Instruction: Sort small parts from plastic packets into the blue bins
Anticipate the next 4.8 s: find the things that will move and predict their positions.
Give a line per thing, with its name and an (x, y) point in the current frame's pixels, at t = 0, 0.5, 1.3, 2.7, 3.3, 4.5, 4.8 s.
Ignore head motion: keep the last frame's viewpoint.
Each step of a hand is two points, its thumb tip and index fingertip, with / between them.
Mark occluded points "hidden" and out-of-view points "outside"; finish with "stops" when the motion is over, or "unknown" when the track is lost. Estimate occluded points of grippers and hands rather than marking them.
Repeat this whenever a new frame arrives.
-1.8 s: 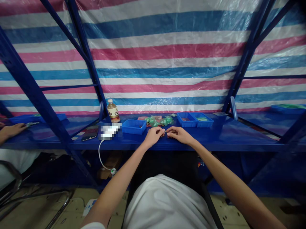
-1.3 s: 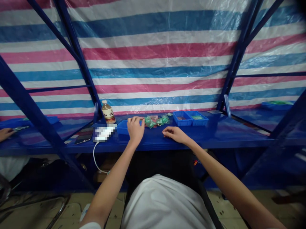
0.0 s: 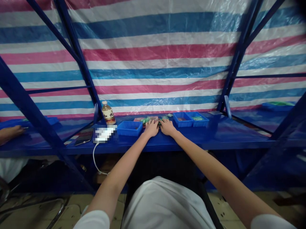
green plastic packet: hidden (162, 121) (159, 122) (185, 114) (196, 116) stops
left hand: (158, 126)/(159, 121) (158, 124)/(158, 121) (160, 124)/(159, 123) (158, 126)/(160, 125) (158, 128)/(159, 128) stops
right hand: (162, 126)/(160, 121) (165, 121)/(162, 119) (162, 122)/(162, 120) (186, 116)/(183, 113) (198, 117)/(197, 114) (165, 127)/(163, 124) (165, 127)/(163, 125)

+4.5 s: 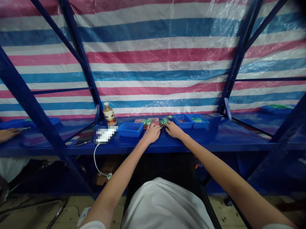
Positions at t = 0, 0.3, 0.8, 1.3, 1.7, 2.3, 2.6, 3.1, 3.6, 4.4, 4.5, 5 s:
green plastic packet: hidden hidden hidden hidden hidden hidden hidden hidden (151, 132) (158, 133) (159, 133) (163, 133)
left hand: (160, 130)/(163, 128) (160, 130)/(160, 129) (161, 130)/(161, 129) (166, 134)/(164, 131) (165, 131)/(164, 131) (164, 132)/(165, 130) (164, 133)/(165, 131) (165, 132)/(164, 132) (143, 121)/(140, 121) (157, 132)/(153, 130) (157, 130)/(157, 131) (164, 130)/(162, 131)
right hand: (166, 128)/(164, 126) (166, 128)/(164, 126) (167, 131)/(166, 132) (165, 132)/(166, 131) (165, 130)/(165, 132) (166, 131)/(167, 133) (166, 133)/(167, 133) (166, 132)/(166, 132) (166, 131)/(166, 133) (166, 131)/(165, 134) (166, 131)/(165, 133) (165, 133)/(167, 132)

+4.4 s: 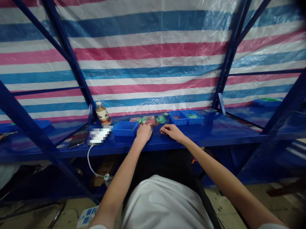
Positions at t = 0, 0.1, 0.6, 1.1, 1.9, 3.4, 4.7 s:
green plastic packet: (153, 131) (154, 131) (158, 131) (157, 131) (156, 131) (188, 114) (188, 116)
left hand: (152, 130)/(149, 128) (152, 128)/(152, 129) (159, 128)/(157, 129) (160, 130)/(158, 130) (160, 131)/(160, 132) (160, 132)/(160, 127) (156, 130)/(157, 131)
right hand: (161, 129)/(161, 132) (161, 128)/(161, 130) (160, 131)/(162, 130) (160, 132)/(161, 131) (160, 133)/(162, 134) (189, 113)/(187, 112) (160, 127)/(161, 126)

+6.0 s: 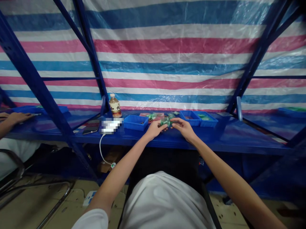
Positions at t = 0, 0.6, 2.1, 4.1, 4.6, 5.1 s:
green plastic packet: (166, 122) (169, 126) (170, 128) (204, 116) stops
right hand: (173, 125)/(171, 121) (171, 128)/(170, 130) (172, 130)/(172, 131) (207, 116)/(203, 115) (205, 115)/(200, 113) (167, 125)/(165, 119)

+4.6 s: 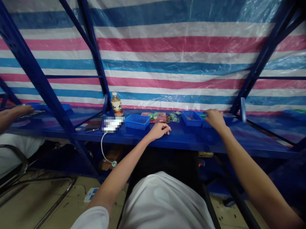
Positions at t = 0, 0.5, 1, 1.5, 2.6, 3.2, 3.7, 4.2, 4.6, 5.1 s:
left hand: (170, 128)/(171, 131) (167, 126)/(168, 129) (167, 126)/(169, 129) (168, 126)/(169, 129) (174, 134)/(170, 133) (172, 131)/(170, 130) (171, 130)/(171, 129) (171, 129)/(171, 130) (171, 127)/(169, 132) (167, 123)/(164, 124)
right hand: (207, 116)/(202, 113) (168, 125)/(166, 119) (172, 126)/(169, 127) (172, 126)/(170, 127) (171, 130)/(172, 132) (172, 130)/(169, 123) (172, 129)/(169, 125) (172, 129)/(172, 132) (171, 129)/(170, 131) (171, 128)/(170, 130)

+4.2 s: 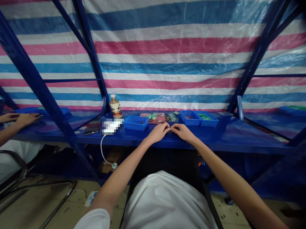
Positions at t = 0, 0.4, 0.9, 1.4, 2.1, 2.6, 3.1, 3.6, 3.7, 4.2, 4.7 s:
left hand: (170, 129)/(170, 129) (169, 127)/(168, 132) (166, 123)/(163, 124) (145, 117)/(142, 119) (159, 122)/(158, 121) (162, 126)/(161, 128) stops
right hand: (170, 128)/(170, 132) (170, 129)/(169, 131) (170, 128)/(169, 130) (170, 129)/(169, 131) (169, 129)/(168, 129) (165, 124)/(165, 117) (164, 122)/(164, 118) (167, 121)/(166, 121) stops

